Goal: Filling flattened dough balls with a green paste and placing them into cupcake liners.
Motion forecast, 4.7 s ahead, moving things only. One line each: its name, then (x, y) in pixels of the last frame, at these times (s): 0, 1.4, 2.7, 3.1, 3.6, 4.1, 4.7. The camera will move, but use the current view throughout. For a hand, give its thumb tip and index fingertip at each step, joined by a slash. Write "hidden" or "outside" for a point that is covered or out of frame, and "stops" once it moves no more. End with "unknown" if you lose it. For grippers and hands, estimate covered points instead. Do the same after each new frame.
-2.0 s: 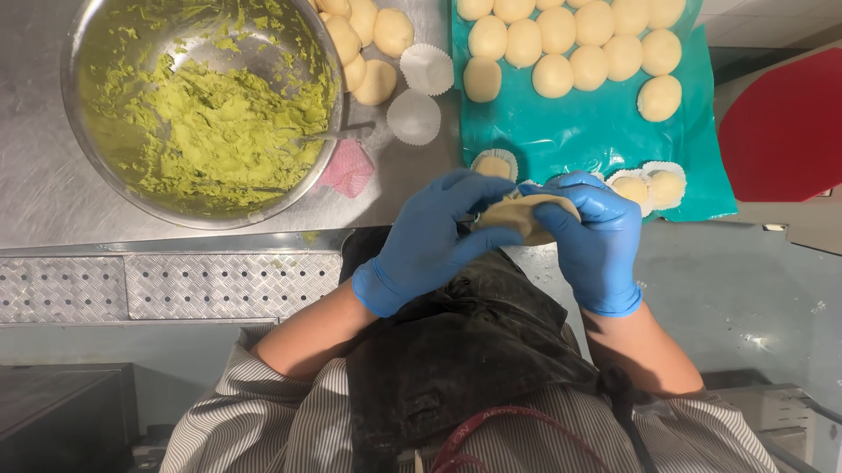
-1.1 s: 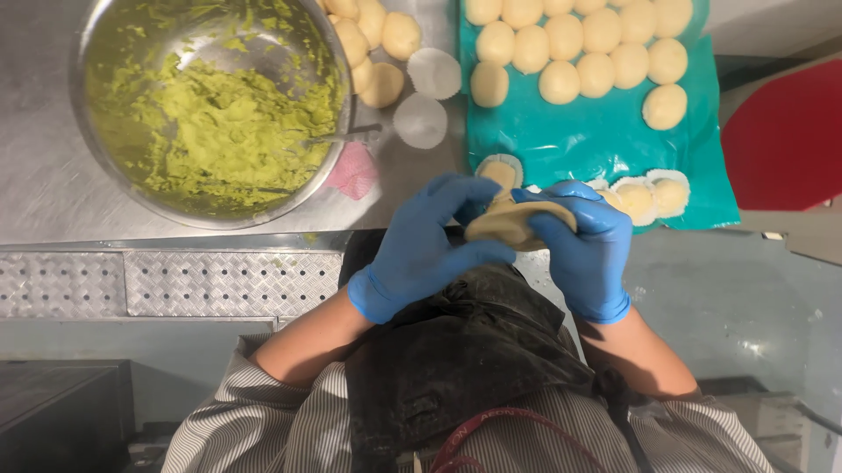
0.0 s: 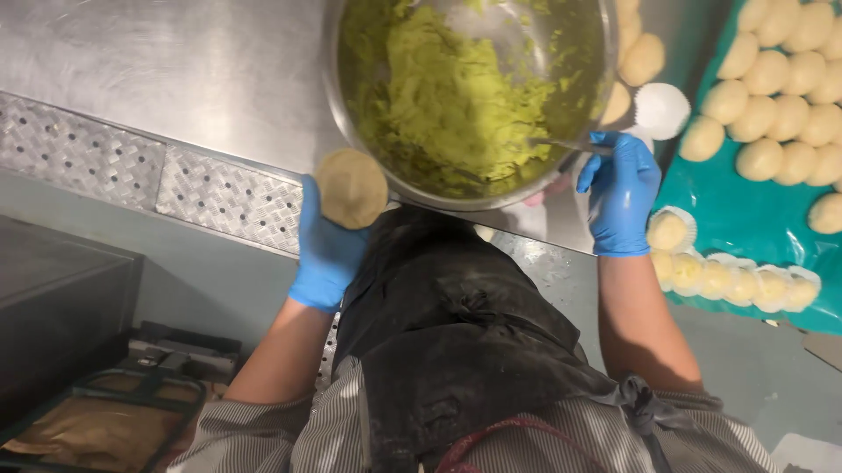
flattened dough disc: (351, 188) (402, 179) (405, 179) (415, 173) (480, 156) (462, 152) (484, 192)
metal spoon: (572, 145) (590, 81) (564, 97) (590, 132) (561, 190) (560, 204) (436, 143)
left hand: (308, 181)/(346, 166) (355, 159)/(406, 152) (363, 162)/(409, 155) (372, 149)/(415, 144) (525, 191)/(482, 116) (489, 172)/(468, 134) (494, 206)/(504, 175)
right hand: (616, 144)/(604, 141) (626, 51)/(605, 65) (556, 94)/(554, 118) (626, 104)/(596, 131) (599, 162)/(561, 201) (620, 190)/(583, 224) (654, 158)/(670, 145)

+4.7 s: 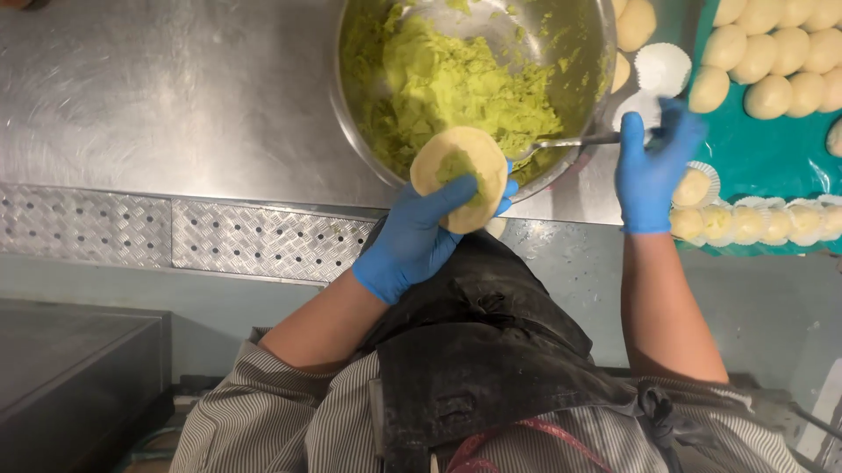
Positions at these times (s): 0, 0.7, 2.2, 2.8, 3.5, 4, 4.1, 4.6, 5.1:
flattened dough disc: (459, 177) (593, 218) (593, 253) (587, 244) (594, 244) (591, 256) (595, 263) (599, 230) (593, 250)
left hand: (467, 188)/(479, 159) (594, 234)/(608, 213) (612, 256)/(626, 228) (613, 242)/(626, 216) (619, 231)/(632, 221) (602, 245)/(622, 225) (603, 252)/(621, 233) (615, 250)/(638, 202) (599, 245)/(627, 239)
right hand: (631, 123)/(645, 108) (603, 262)/(617, 196) (616, 255)/(639, 234) (615, 240)/(626, 212) (631, 239)/(639, 235) (609, 277)/(633, 265) (608, 276)/(637, 251) (631, 237)/(640, 222) (599, 264)/(623, 237)

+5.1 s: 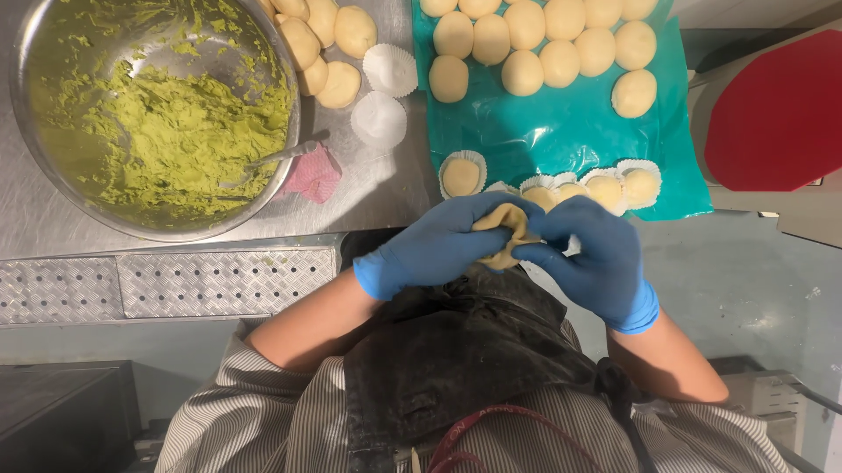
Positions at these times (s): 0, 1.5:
left hand: (504, 228)/(532, 218) (513, 218)/(541, 192)
right hand: (512, 246)/(527, 216) (526, 242)/(537, 230)

